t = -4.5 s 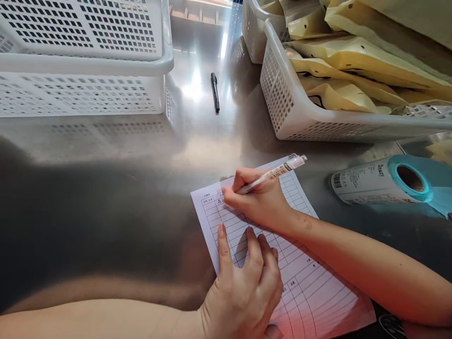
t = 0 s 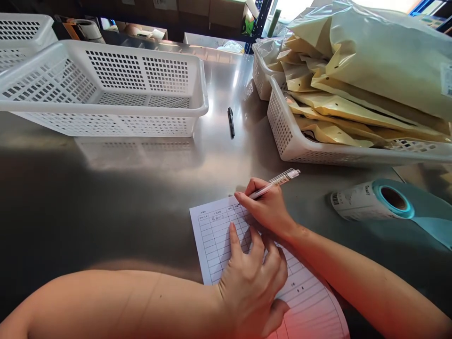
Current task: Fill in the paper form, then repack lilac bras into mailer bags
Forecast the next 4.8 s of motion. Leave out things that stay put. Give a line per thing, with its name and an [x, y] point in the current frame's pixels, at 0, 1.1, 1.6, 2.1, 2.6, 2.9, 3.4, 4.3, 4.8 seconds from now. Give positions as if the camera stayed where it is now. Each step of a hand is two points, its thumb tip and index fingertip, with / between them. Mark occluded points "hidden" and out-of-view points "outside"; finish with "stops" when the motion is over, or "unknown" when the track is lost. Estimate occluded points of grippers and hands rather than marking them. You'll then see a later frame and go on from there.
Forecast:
white click pen: [268, 187] [272, 192] [262, 195] [264, 195] [265, 195] [264, 196] [264, 195] [284, 180] [274, 185]
right hand: [238, 192]/[252, 201] [234, 194]/[244, 201] [233, 201]/[247, 212] [233, 201]/[247, 212] [235, 201]/[248, 212] [234, 202]/[247, 213] [236, 203]/[249, 212] [249, 191]/[263, 199] [244, 194]/[257, 203]

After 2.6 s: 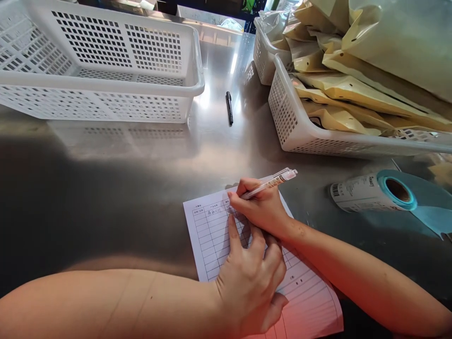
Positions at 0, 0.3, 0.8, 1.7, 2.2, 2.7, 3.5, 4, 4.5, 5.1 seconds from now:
white click pen: [266, 186] [265, 187] [265, 187] [288, 170] [275, 176] [270, 179] [276, 174] [291, 161] [294, 160] [285, 165]
printed paper form: [260, 264] [259, 262] [259, 261] [259, 264] [259, 265] [258, 265] [259, 265] [255, 265] [253, 264] [248, 257]
left hand: [293, 297]/[279, 250] [291, 296]/[280, 247] [290, 296]/[279, 249] [291, 295]/[278, 246] [288, 297]/[276, 247] [291, 302]/[276, 248] [295, 304]/[275, 248] [289, 301]/[276, 247] [279, 303]/[273, 247] [245, 277]/[277, 238]
right hand: [233, 193]/[247, 205] [232, 194]/[246, 206] [234, 195]/[249, 205] [248, 182]/[263, 191] [243, 185]/[257, 195] [237, 189]/[252, 199] [245, 187]/[258, 195] [259, 160]/[269, 170] [258, 164]/[268, 172] [256, 167]/[265, 177]

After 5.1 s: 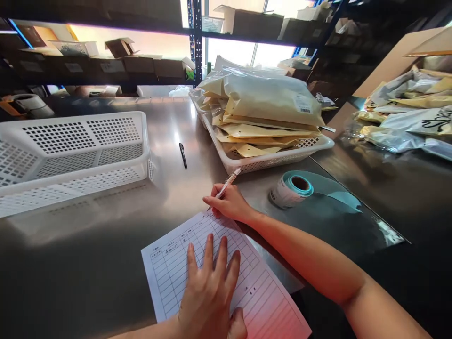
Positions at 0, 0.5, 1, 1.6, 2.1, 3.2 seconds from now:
white click pen: [224, 189] [221, 191] [230, 187] [232, 187] [237, 188] [163, 149]
printed paper form: [221, 283] [224, 282] [221, 283] [211, 282] [166, 239] [158, 226]
left hand: [225, 307]/[240, 253] [243, 298]/[238, 247] [247, 298]/[238, 244] [248, 284]/[228, 239] [192, 207]/[173, 190] [185, 196]/[169, 185]
right hand: [203, 198]/[213, 203] [200, 200]/[210, 206] [203, 188]/[210, 192] [205, 188]/[211, 192] [212, 180]/[213, 181] [141, 144]/[156, 147]

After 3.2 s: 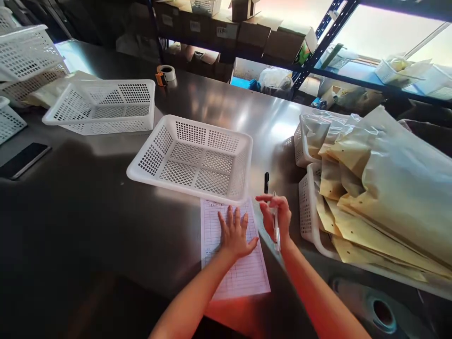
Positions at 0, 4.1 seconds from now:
white click pen: [276, 222] outside
printed paper form: [233, 247] outside
left hand: [260, 239]/[247, 215] outside
right hand: [259, 204]/[266, 208] outside

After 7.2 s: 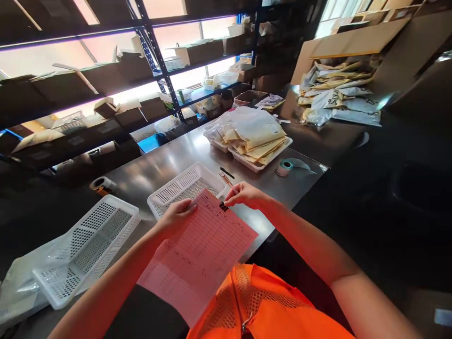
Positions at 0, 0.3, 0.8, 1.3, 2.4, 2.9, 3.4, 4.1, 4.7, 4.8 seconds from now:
white click pen: [229, 183] [232, 165] [233, 149] [292, 179] hidden hidden [313, 191] [259, 203] stops
printed paper form: [198, 254] [214, 224] [224, 204] [251, 202] [261, 213] [257, 209] [254, 206] stops
black binder clip: [223, 206] [227, 186] [223, 168] [224, 175] [236, 190] [236, 190] [231, 195] stops
left hand: [203, 206]/[199, 212] [211, 184]/[207, 192] [212, 170]/[210, 176] [222, 184]/[222, 188] [256, 229]/[251, 213] [254, 226]/[247, 213] [272, 225]/[267, 218] stops
right hand: [225, 205]/[226, 200] [230, 183]/[230, 180] [233, 161]/[232, 161] [284, 181]/[291, 189] unknown

